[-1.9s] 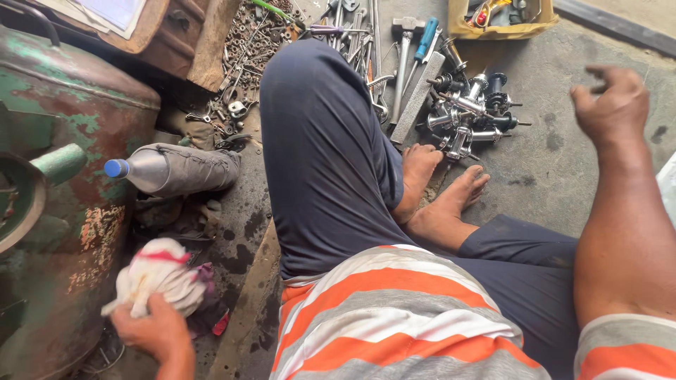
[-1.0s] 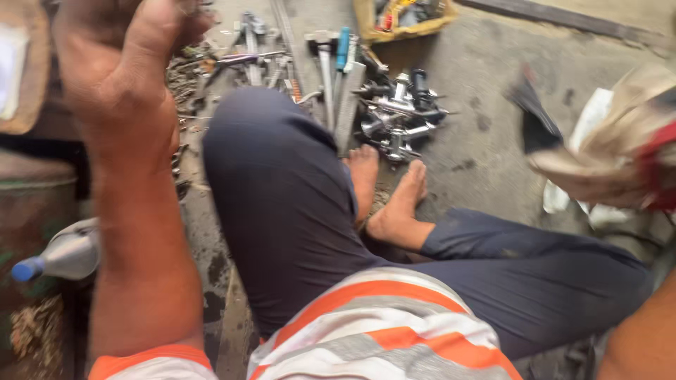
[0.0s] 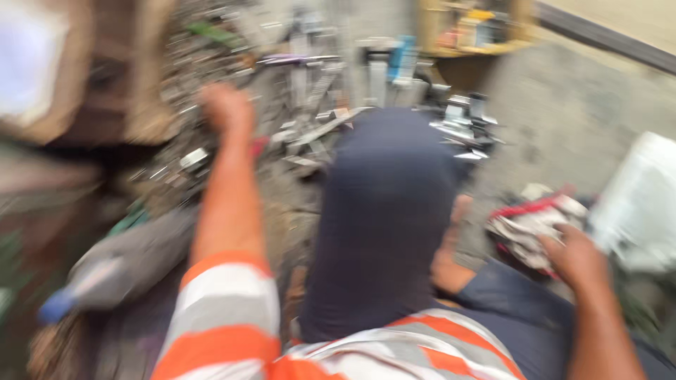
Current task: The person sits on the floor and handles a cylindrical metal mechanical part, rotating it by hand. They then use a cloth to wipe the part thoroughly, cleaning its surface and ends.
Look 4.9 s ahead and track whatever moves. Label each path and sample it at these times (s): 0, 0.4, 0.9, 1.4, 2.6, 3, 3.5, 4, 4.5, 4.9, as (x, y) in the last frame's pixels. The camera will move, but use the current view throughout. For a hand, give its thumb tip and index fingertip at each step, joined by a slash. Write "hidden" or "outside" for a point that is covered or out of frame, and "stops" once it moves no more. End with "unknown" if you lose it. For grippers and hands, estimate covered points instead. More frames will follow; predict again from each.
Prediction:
white rag with red and dark trim: (533, 227) (523, 227) (526, 239) stops
chrome bicycle wheel hub: (428, 109) (428, 109) hidden hidden (596, 136) (618, 244) (567, 242) (555, 218) (562, 213) (580, 188)
small dark piece of sandpaper: hidden (226, 17) outside (627, 163) (672, 187) hidden hidden hidden hidden hidden
left hand: (243, 92)/(230, 92) (233, 31)/(234, 21) (657, 104)/(646, 88) unknown
right hand: (540, 233)/(559, 224) (543, 218)/(558, 209) (663, 149)/(647, 134) (622, 155)/(620, 155) outside (666, 284)/outside (661, 270)/(672, 267) (581, 241)/(587, 221) (587, 221)/(572, 207) (599, 191)/(578, 180)

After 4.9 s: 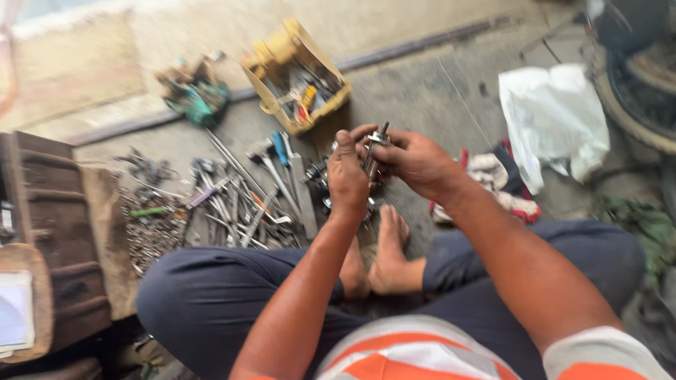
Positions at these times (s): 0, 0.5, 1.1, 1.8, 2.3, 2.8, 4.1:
chrome bicycle wheel hub: (374, 151) (374, 136) (351, 136) (349, 127) (341, 130) (347, 136) (336, 136)
left hand: (346, 132)/(377, 129) (341, 123)/(368, 119) (313, 120)/(349, 114) (312, 107)/(353, 107) (314, 104)/(350, 113) (312, 106)/(352, 116) (311, 104)/(346, 114)
right hand: (376, 147)/(369, 147) (366, 133)/(359, 128) (383, 129)/(383, 118) (356, 135)/(350, 121) (359, 148)/(337, 123) (355, 138)/(344, 119) (359, 154)/(338, 134)

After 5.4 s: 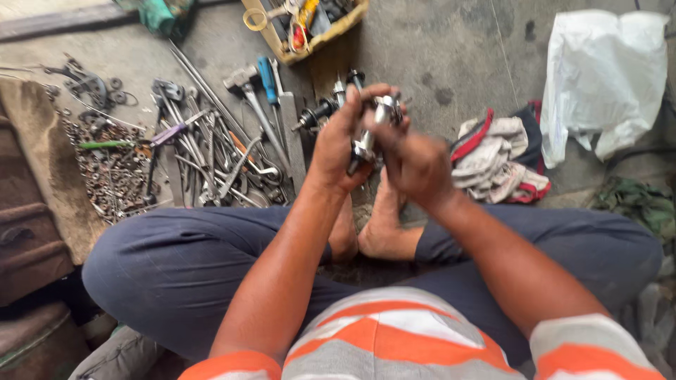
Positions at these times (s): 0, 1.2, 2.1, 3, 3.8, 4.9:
left hand: (346, 90)/(386, 91) (347, 85)/(390, 100) (342, 86)/(402, 86) (331, 82)/(391, 108) (329, 87)/(401, 95) (322, 80)/(386, 106)
right hand: (382, 148)/(370, 124) (393, 153)/(373, 131) (391, 135)/(381, 117) (388, 159)/(373, 143) (387, 141)/(377, 121) (388, 153)/(371, 139)

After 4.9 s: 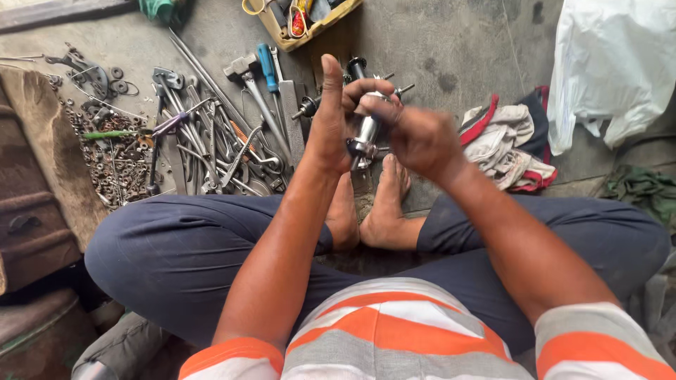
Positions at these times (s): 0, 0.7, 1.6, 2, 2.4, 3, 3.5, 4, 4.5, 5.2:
chrome bicycle wheel hub: (369, 126) (380, 121) (372, 120) (371, 121) (382, 116) (376, 115) (373, 123) (377, 127) (385, 124) (396, 132)
left hand: (320, 69)/(386, 95) (345, 71)/(403, 83) (346, 77)/(390, 90) (349, 77)/(389, 95) (323, 67)/(384, 65) (324, 69)/(392, 81) (332, 66)/(395, 88) (352, 66)/(399, 88) (365, 83)/(365, 108) (386, 95)/(388, 118)
right hand: (389, 143)/(371, 129) (389, 126)/(374, 104) (388, 143)/(368, 117) (382, 138)/(364, 113) (393, 117)/(381, 101) (388, 136)/(369, 116) (390, 134)/(369, 111) (384, 135)/(371, 116) (387, 135)/(390, 107) (395, 122)/(396, 120)

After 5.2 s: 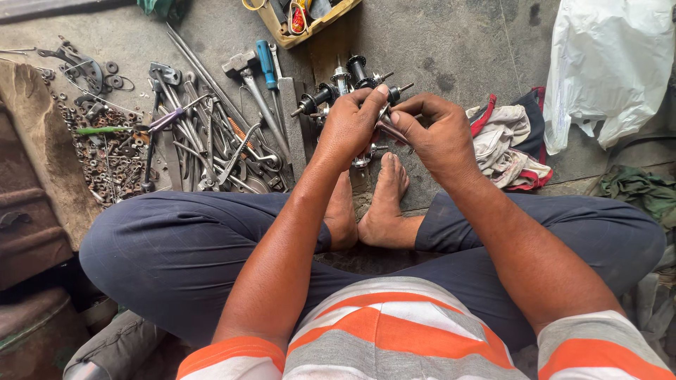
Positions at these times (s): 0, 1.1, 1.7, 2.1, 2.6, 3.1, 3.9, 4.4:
chrome bicycle wheel hub: (393, 127) (392, 140) (383, 122) (399, 131) (396, 132) (392, 133) (381, 122) (379, 128)
right hand: (392, 117)/(393, 114) (388, 117)/(389, 116) (382, 137)/(388, 131) (396, 114)/(394, 118) (386, 117)/(387, 115) (385, 119)/(384, 119) (385, 140)/(385, 128) (385, 133)/(386, 124)

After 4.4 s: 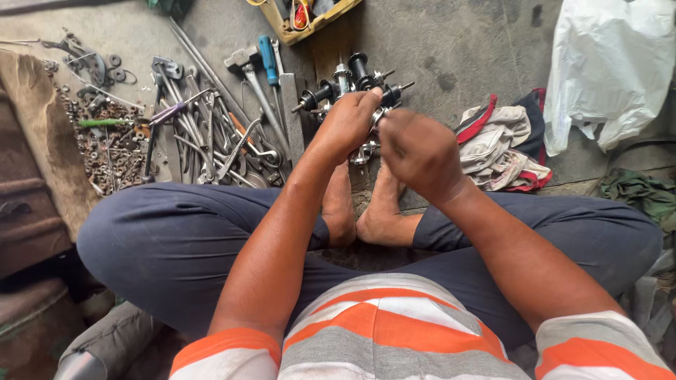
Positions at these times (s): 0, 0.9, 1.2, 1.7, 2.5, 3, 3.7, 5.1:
chrome bicycle wheel hub: (380, 121) (384, 114) (395, 130) (397, 130) (408, 113) (401, 99) (396, 63) (394, 115)
small dark piece of sandpaper: hidden hidden hidden hidden hidden (443, 45) (432, 67) hidden
left hand: (380, 86)/(380, 113) (380, 82)/(384, 114) (379, 81)/(378, 113) (385, 78)/(387, 110) (383, 75)/(383, 96) (372, 69)/(381, 88) (402, 94)/(381, 92) (383, 71)/(383, 93)
right hand: (387, 127)/(388, 118) (384, 138)/(384, 124) (388, 122)/(391, 111) (395, 110)/(392, 113) (420, 74)/(416, 72) (440, 61)/(456, 27) (442, 71)/(437, 56) (400, 113)/(401, 107)

